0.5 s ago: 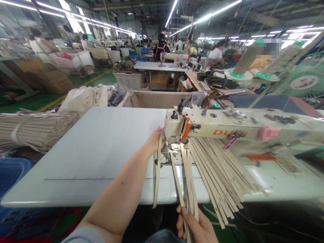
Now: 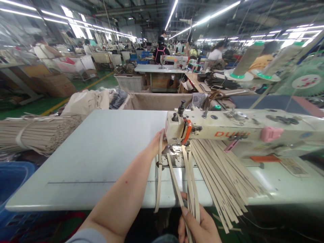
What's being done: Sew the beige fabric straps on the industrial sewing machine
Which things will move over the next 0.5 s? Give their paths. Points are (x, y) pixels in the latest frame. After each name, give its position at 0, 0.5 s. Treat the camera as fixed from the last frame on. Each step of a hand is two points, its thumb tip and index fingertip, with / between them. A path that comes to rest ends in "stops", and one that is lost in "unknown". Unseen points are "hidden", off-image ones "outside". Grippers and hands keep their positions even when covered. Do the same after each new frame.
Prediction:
right hand: (182, 201)/(179, 194) (181, 191)/(179, 188)

